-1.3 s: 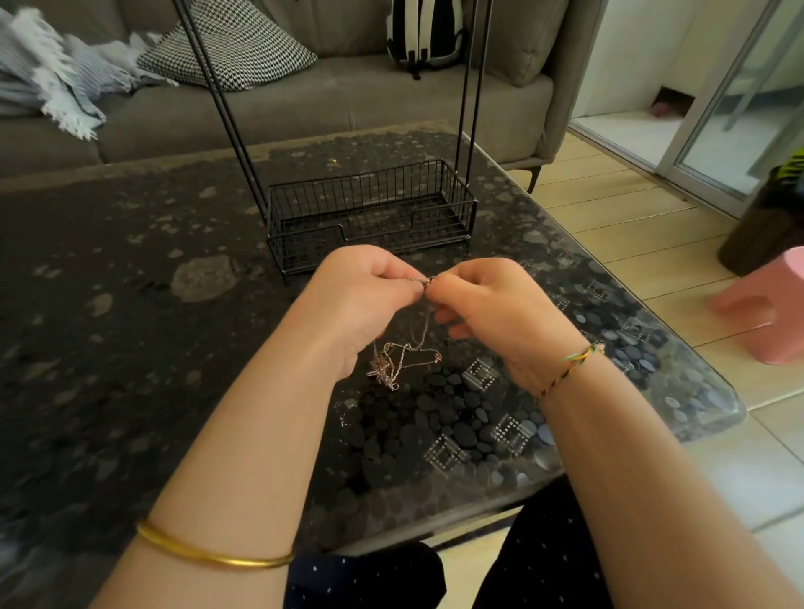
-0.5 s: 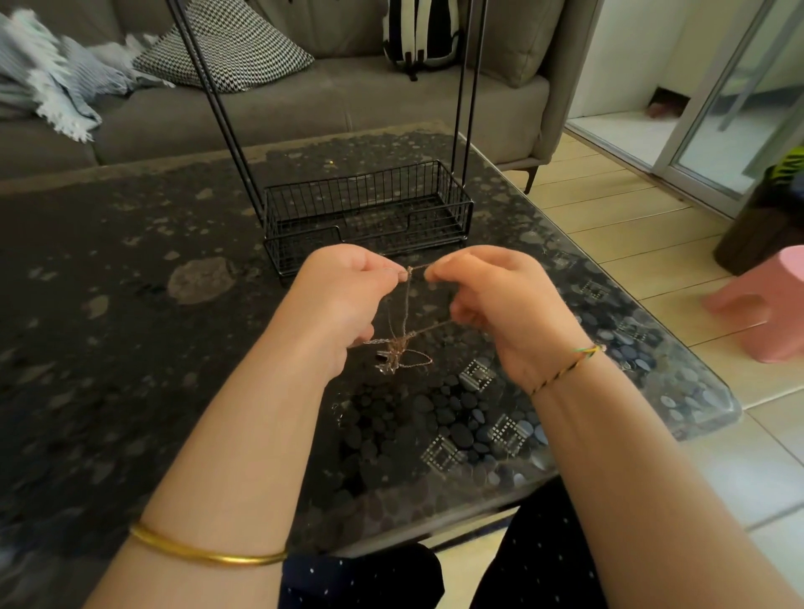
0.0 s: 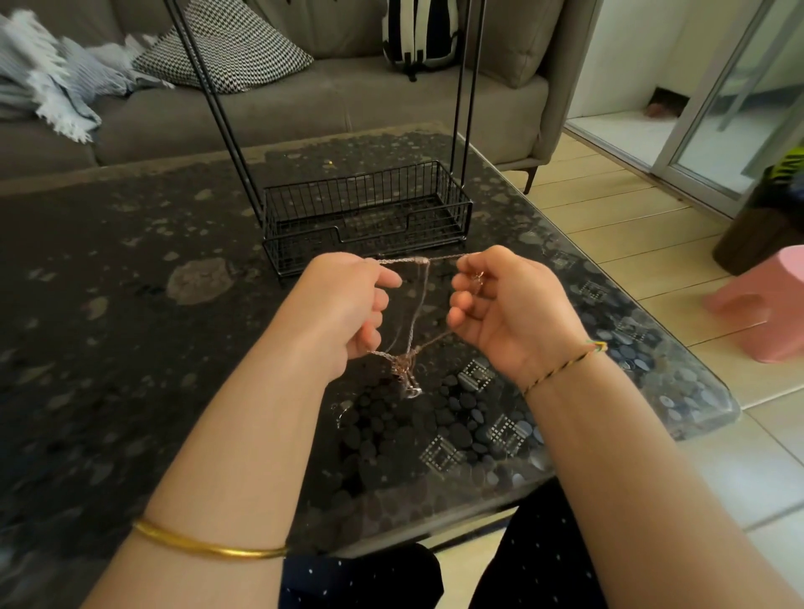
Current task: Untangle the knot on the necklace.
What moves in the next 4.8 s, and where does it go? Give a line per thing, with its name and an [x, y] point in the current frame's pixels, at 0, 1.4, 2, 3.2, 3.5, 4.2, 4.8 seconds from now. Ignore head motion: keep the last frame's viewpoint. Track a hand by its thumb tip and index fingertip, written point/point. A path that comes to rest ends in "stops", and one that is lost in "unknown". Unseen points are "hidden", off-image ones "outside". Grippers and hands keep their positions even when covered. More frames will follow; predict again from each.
tangled thin chain necklace: [407, 345] [388, 331] [393, 339] [398, 354] [402, 337] [406, 354] [409, 330]
left hand: [371, 274]/[403, 280] [308, 223]/[364, 236] [315, 230]/[348, 210] [347, 301]/[362, 298] [341, 296]/[344, 301] [394, 346]/[405, 319] [399, 305]/[405, 323]
right hand: [460, 265]/[452, 263] [412, 308]/[412, 316] [422, 342]/[429, 341] [465, 230]/[462, 253] [485, 246]/[483, 244] [452, 301]/[455, 288] [455, 293]/[453, 275]

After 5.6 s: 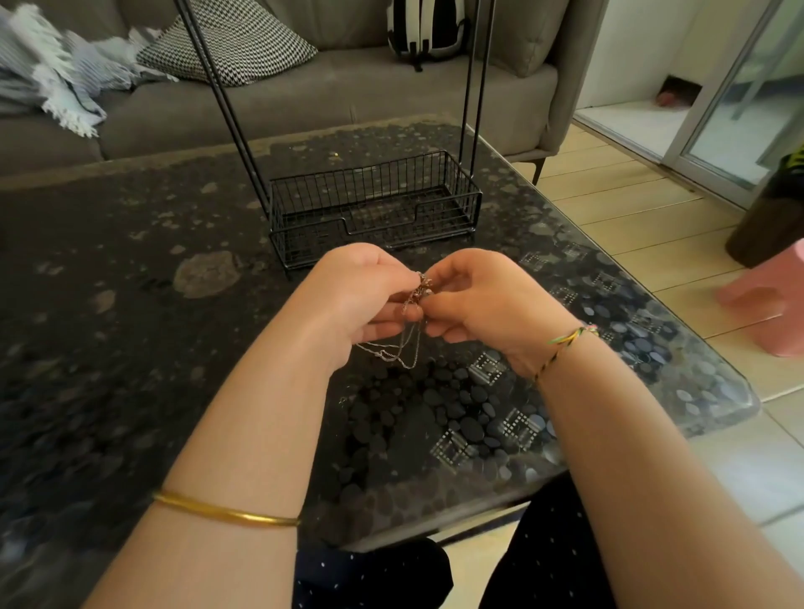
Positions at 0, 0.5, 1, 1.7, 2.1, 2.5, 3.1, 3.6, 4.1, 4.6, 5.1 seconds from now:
left hand: [416, 278]/[421, 277] [394, 277]/[401, 275] [414, 270]/[423, 269] [410, 265]/[422, 262] [418, 276]/[432, 273] [406, 265]/[420, 267] [404, 275]/[427, 265] [410, 268]/[420, 274] [414, 263]/[419, 278] [403, 279]/[424, 276] [410, 271]/[422, 273]
right hand: [416, 300]/[415, 290] [461, 271]/[442, 272] [455, 279]/[447, 274] [415, 283]/[413, 287] [438, 265]/[435, 268] [430, 274]/[427, 283] [434, 270]/[433, 270] [436, 269]/[420, 262] [427, 270]/[420, 274] [443, 265]/[436, 270] [437, 276]/[428, 262]

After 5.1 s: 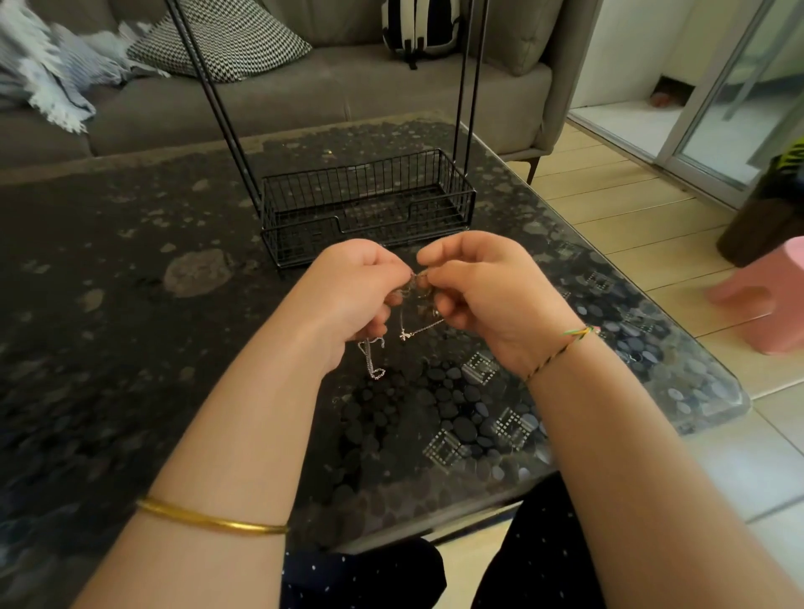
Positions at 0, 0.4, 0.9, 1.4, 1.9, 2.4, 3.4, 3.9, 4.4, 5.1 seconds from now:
tangled thin chain necklace: [403, 314] [402, 316] [415, 311] [411, 313] [415, 310] [409, 306] [402, 308] [420, 301] [421, 303] [407, 292]
left hand: [403, 270]/[415, 272] [399, 269]/[411, 273] [409, 285]/[419, 286] [412, 290]/[422, 285] [419, 277]/[425, 282] [403, 271]/[418, 276] [414, 266]/[417, 269] [406, 296]/[411, 296] [393, 305]/[410, 282] [374, 272]/[400, 272]
right hand: [430, 275]/[421, 261] [418, 289]/[411, 285] [439, 268]/[425, 267] [424, 280]/[419, 280] [424, 279]/[432, 269] [430, 285]/[425, 278] [407, 281]/[412, 283] [450, 254]/[451, 252] [454, 265]/[461, 263] [444, 265]/[427, 273]

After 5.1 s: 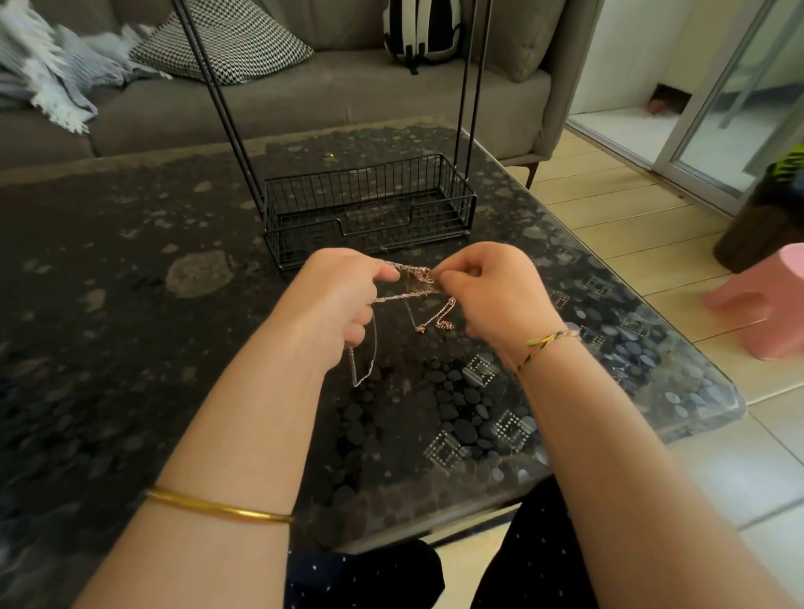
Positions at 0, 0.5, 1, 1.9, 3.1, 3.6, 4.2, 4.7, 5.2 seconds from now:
tangled thin chain necklace: [410, 294] [424, 319] [415, 316] [413, 313] [415, 312] [419, 313] [427, 315] [417, 303] [413, 304]
left hand: [377, 275]/[403, 275] [405, 300]/[419, 306] [404, 282]/[422, 284] [366, 242]/[387, 272] [362, 241]/[383, 261] [397, 229]/[409, 260] [431, 275]/[435, 275] [405, 239]/[416, 251] [405, 235]/[417, 252]
right hand: [446, 268]/[429, 275] [441, 248]/[428, 254] [446, 256]/[426, 256] [445, 263]/[429, 267] [451, 253]/[436, 243] [451, 250]/[435, 239] [465, 255]/[462, 234] [463, 273]/[422, 272] [429, 280]/[412, 277]

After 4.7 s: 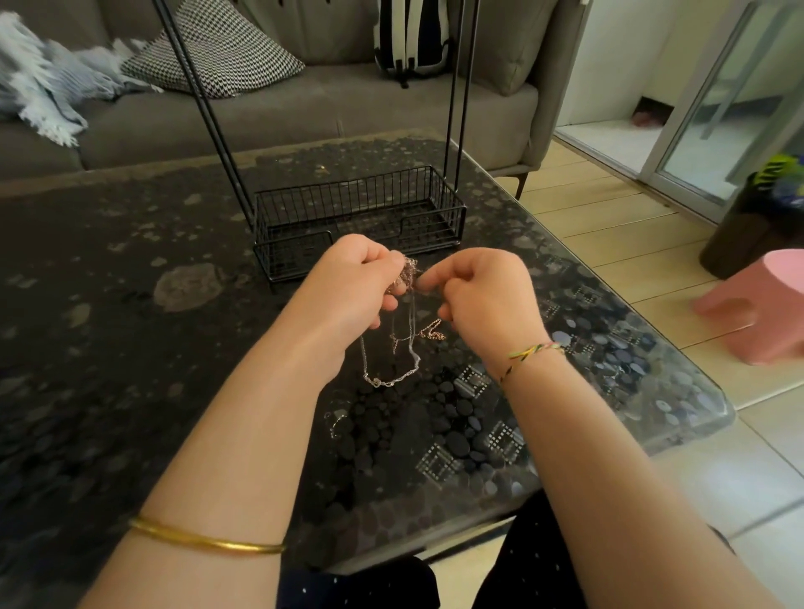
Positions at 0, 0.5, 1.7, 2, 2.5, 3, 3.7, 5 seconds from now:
tangled thin chain necklace: [408, 314] [404, 315] [421, 305] [417, 296] [414, 299] [424, 288] [425, 302] [424, 315]
left hand: [395, 251]/[406, 262] [395, 246]/[407, 263] [386, 298]/[390, 313] [371, 275]/[386, 272] [357, 247]/[386, 272] [392, 239]/[425, 314] [330, 251]/[359, 288] [368, 251]/[406, 294]
right hand: [454, 284]/[413, 283] [419, 291]/[402, 288] [460, 257]/[463, 265] [455, 255]/[453, 262] [463, 265]/[451, 267] [457, 244]/[452, 249] [500, 248]/[481, 239] [448, 287]/[446, 277]

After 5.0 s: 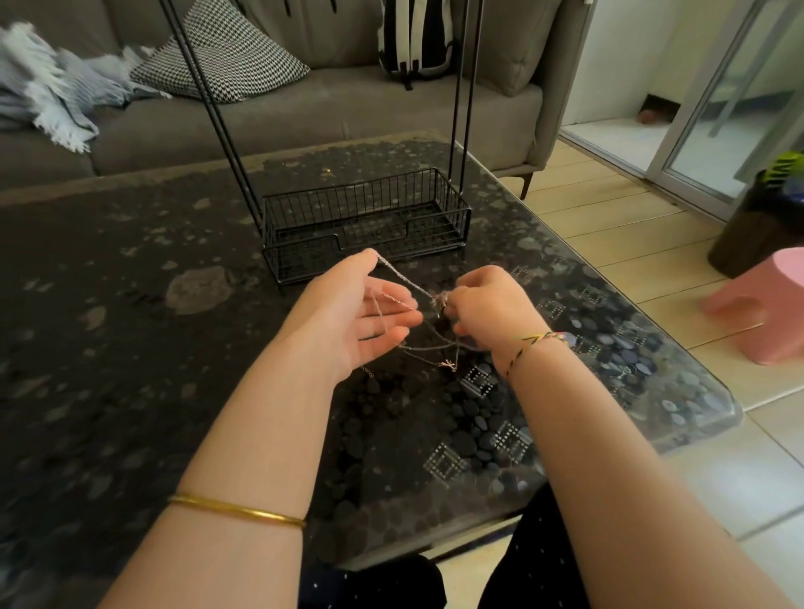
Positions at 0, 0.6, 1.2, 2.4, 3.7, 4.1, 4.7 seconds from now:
tangled thin chain necklace: [430, 316] [418, 342] [417, 338] [413, 329] [393, 322] [393, 323] [414, 336]
left hand: [374, 255]/[411, 296] [397, 244]/[429, 295] [395, 242]/[415, 284] [353, 240]/[397, 290] [357, 273]/[378, 308] [350, 267]/[368, 285] [366, 302]/[369, 303]
right hand: [452, 289]/[451, 279] [397, 302]/[390, 296] [419, 303]/[396, 296] [425, 294]/[425, 304] [520, 206]/[520, 242] [431, 318]/[470, 316] [521, 242]/[516, 270]

